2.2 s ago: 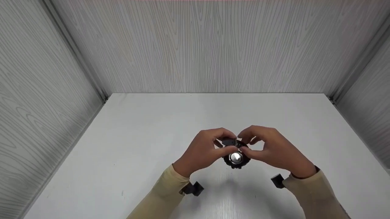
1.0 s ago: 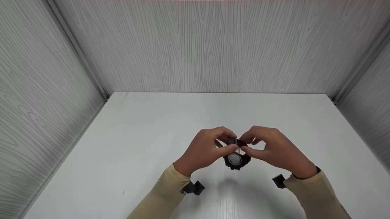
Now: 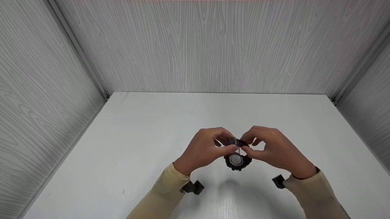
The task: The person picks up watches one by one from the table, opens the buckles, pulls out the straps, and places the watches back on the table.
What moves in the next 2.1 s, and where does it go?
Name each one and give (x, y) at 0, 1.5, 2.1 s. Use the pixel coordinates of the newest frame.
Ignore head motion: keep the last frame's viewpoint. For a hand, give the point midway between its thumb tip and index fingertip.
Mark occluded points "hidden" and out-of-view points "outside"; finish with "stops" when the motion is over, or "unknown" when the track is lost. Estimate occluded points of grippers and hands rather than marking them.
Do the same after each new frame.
black sports watch: (236, 160) (232, 153) (228, 153)
left hand: (234, 142) (228, 136) (224, 136)
right hand: (241, 143) (243, 134) (238, 136)

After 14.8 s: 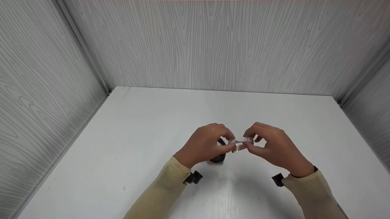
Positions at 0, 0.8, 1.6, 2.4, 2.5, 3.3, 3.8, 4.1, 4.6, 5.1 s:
rose-gold watch with white strap: (239, 145) (235, 144) (237, 147) (236, 152) (236, 154) (236, 152) (236, 154) (236, 154) (237, 153) (238, 151)

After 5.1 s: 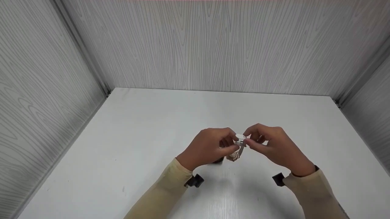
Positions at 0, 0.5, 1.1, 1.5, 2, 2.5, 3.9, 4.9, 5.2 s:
rose-gold watch with white strap: (236, 151) (237, 149) (237, 147) (238, 144) (239, 144) (240, 144) (236, 156) (239, 155) (241, 154)
left hand: (234, 142) (235, 144) (235, 141) (236, 140) (237, 141) (237, 141) (237, 141) (239, 137) (239, 136)

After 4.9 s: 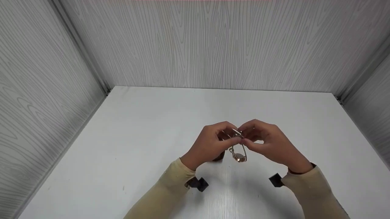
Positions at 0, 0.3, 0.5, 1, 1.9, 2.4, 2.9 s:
rose-gold watch with white strap: (239, 153) (240, 151) (238, 150) (238, 152) (238, 145) (238, 149) (240, 155)
left hand: (239, 134) (239, 134) (239, 133) (238, 135) (228, 125) (232, 132) (234, 136)
right hand: (237, 135) (238, 134) (238, 133) (237, 134) (248, 125) (245, 131) (246, 134)

